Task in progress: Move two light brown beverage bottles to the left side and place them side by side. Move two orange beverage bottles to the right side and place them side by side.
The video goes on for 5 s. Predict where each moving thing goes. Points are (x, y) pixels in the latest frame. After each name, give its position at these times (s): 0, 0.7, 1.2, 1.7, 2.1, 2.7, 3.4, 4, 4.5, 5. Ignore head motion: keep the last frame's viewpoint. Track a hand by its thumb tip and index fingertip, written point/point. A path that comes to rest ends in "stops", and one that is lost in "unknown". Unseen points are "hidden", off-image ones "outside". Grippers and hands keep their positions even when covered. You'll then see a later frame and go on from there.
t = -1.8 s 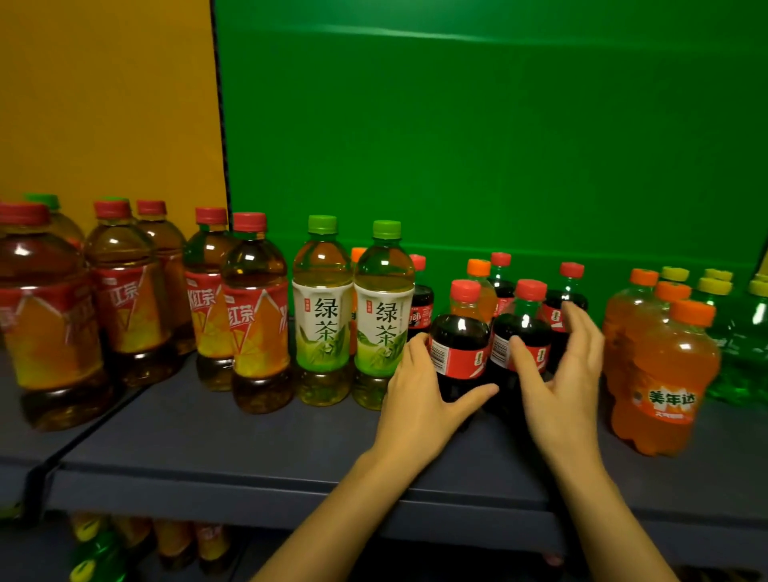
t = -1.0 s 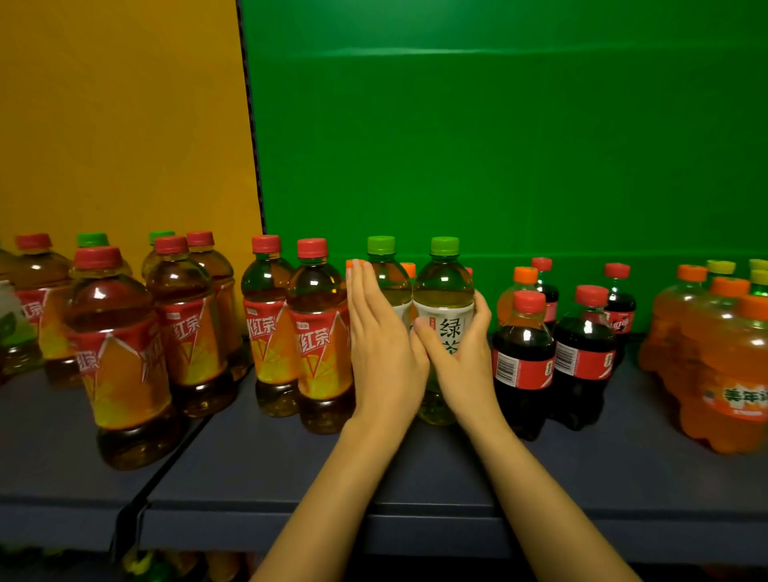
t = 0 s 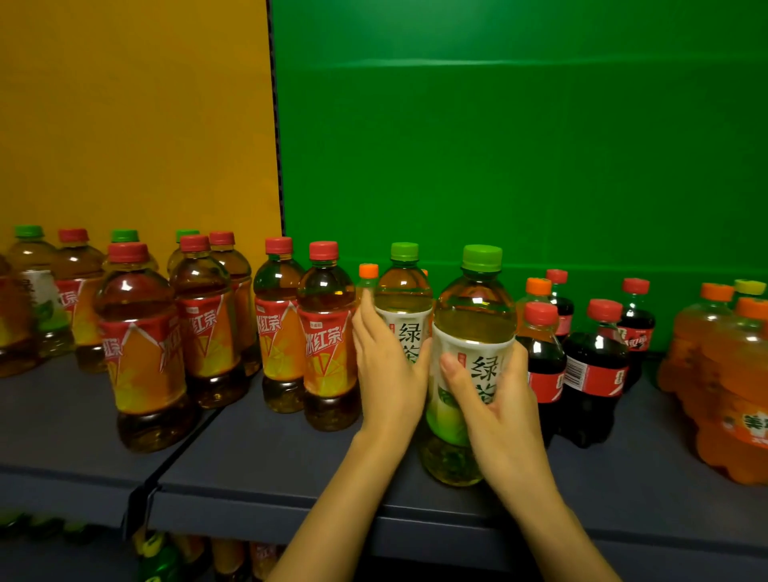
green tea bottle: (403, 326) (260, 356) outside outside outside outside outside outside outside hidden
green tea bottle: (470, 364) (396, 382) (81, 393) outside outside outside outside stops
left hand: (435, 336)/(370, 285) (309, 375)/(274, 331) outside outside outside outside outside outside outside outside
right hand: (445, 360)/(467, 315) (368, 366)/(386, 333) (22, 386)/(90, 339) outside outside outside outside outside outside outside

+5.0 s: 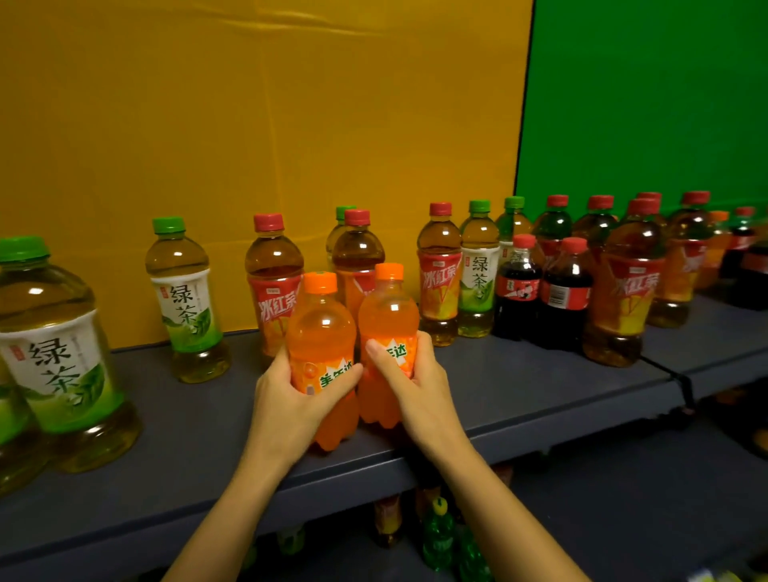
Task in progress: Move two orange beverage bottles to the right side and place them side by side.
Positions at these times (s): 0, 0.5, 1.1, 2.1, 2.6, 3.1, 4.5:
small orange soda bottle: (322, 360) (442, 347) (708, 320) outside outside outside outside
small orange soda bottle: (388, 346) (546, 339) outside outside outside outside outside
left hand: (373, 369)/(334, 337) (488, 370)/(457, 334) (766, 338)/(712, 308) outside outside outside outside
right hand: (364, 341)/(381, 332) (535, 337)/(539, 323) outside outside outside outside outside

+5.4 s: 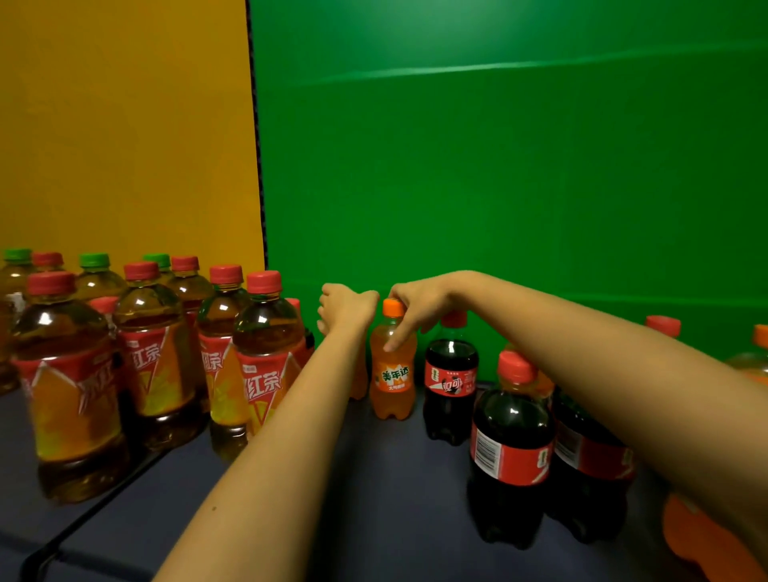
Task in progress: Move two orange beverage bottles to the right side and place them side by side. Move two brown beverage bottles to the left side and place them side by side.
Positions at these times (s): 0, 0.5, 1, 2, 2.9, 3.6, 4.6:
small orange soda bottle: (358, 370) (355, 352) (389, 172) outside (756, 508) (756, 508) hidden
small orange soda bottle: (392, 360) (396, 355) (483, 143) outside outside hidden hidden
red-label iced tea bottle: (223, 360) (223, 360) (223, 360) (223, 360) (223, 360) (223, 360) (240, 369)
red-label iced tea bottle: (269, 366) (269, 366) (269, 366) (269, 366) (269, 366) (269, 366) (348, 378)
left hand: (373, 291)/(331, 290) (373, 311)/(341, 305) (430, 110)/(379, 114) outside outside (238, 418)/(217, 403) (276, 381)/(237, 351)
right hand: (387, 348)/(393, 322) (376, 346)/(393, 308) (459, 121)/(484, 81) outside outside (374, 434)/(383, 369) (269, 380)/(321, 354)

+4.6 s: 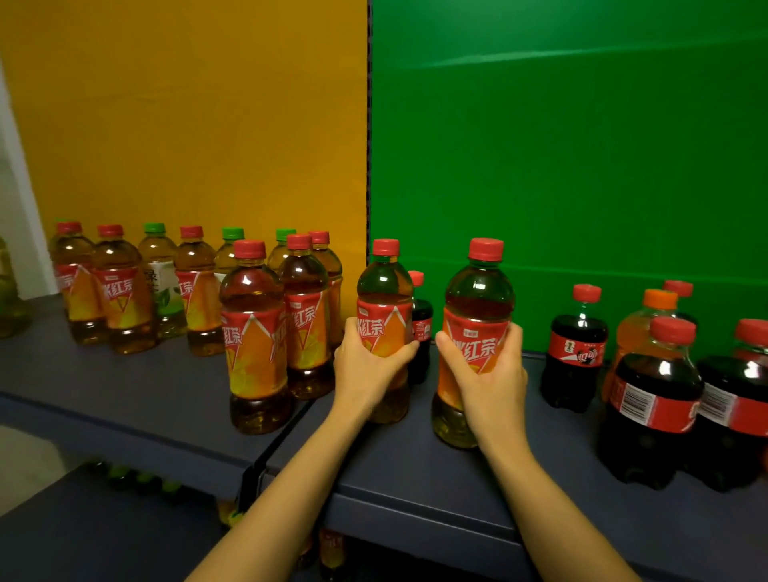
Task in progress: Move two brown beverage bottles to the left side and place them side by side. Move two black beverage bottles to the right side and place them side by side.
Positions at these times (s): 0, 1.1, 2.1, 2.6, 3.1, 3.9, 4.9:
red-label iced tea bottle: (385, 330) (93, 328) (123, 300) (62, 288) stops
red-label iced tea bottle: (473, 343) (63, 337) (84, 296) (5, 287) stops
small cola bottle: hidden hidden (198, 304) (198, 304) (225, 314) (202, 324) (35, 330)
small cola bottle: hidden hidden (175, 317) (175, 317) (175, 317) (197, 319) (219, 326)
left hand: (419, 342)/(381, 315) (130, 339)/(121, 297) (145, 308)/(134, 290) (81, 306)/(79, 292) (233, 314)/(229, 275) (221, 325)/(206, 288) (43, 317)/(62, 281)
right hand: (436, 336)/(473, 317) (74, 347)/(156, 296) (109, 308)/(181, 282) (125, 304)/(172, 276) (187, 322)/(207, 281) (182, 314)/(222, 279) (203, 323)/(230, 275)

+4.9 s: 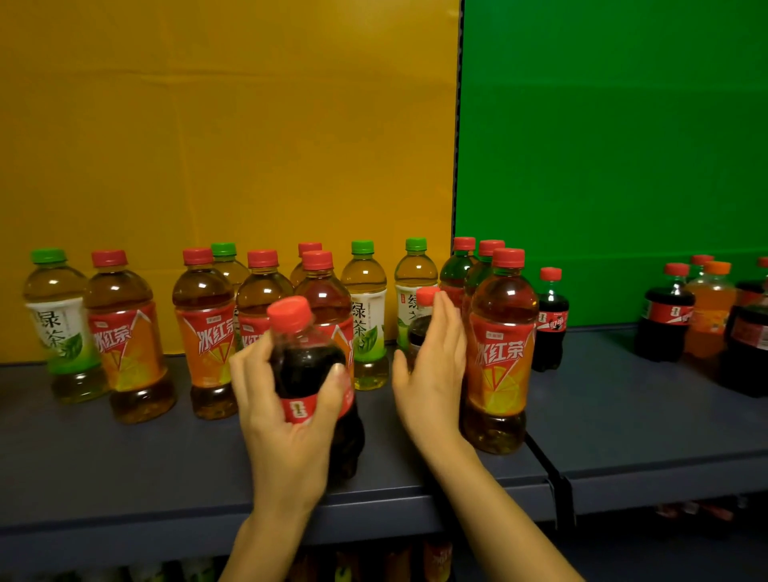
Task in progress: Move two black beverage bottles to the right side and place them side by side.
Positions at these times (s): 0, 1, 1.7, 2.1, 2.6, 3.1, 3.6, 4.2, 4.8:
small cola bottle: (312, 390) (409, 375) (635, 331) (598, 344) (608, 339) stops
small cola bottle: (424, 348) (543, 382) (698, 340) (661, 342) (659, 339) (650, 353) stops
small cola bottle: hidden hidden hidden hidden (713, 276) (713, 276) (713, 276) (724, 282) (749, 258)
left hand: (333, 369)/(287, 323) (443, 340)/(407, 298) (702, 310)/(642, 280) (647, 324)/(610, 298) (668, 314)/(608, 277) outside (753, 238)/(712, 218) (712, 287)/(691, 276) (731, 264)/(713, 246)
right hand: (398, 348)/(439, 289) (506, 393)/(552, 326) (681, 348)/(718, 302) (656, 348)/(683, 308) (675, 346)/(707, 296) outside outside outside/(739, 273) outside

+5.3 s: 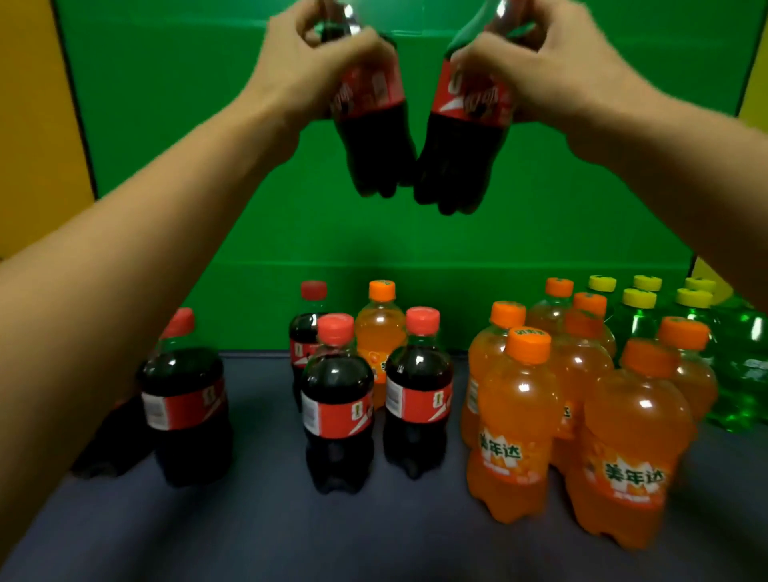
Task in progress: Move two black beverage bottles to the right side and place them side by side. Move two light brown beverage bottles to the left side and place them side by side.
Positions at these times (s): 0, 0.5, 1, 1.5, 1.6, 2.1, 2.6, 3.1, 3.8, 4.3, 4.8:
small cola bottle: (366, 96) outside (22, 477) (50, 443) (56, 444) (17, 452) (17, 452) hidden hidden hidden hidden
small cola bottle: (470, 106) (330, 371) (280, 459) (221, 429) (216, 427) (228, 430) (228, 430) hidden hidden hidden hidden
left hand: (389, 56)/(367, 30) (155, 285)/(167, 236) (164, 437)/(161, 380) (164, 407)/(144, 356) (169, 405)/(142, 355) (129, 410)/(123, 352) outside outside outside outside outside
right hand: (450, 58)/(463, 42) (312, 333)/(364, 280) (266, 427)/(316, 376) (218, 419)/(277, 356) (210, 424)/(268, 354) (229, 415)/(286, 342) outside outside outside outside outside

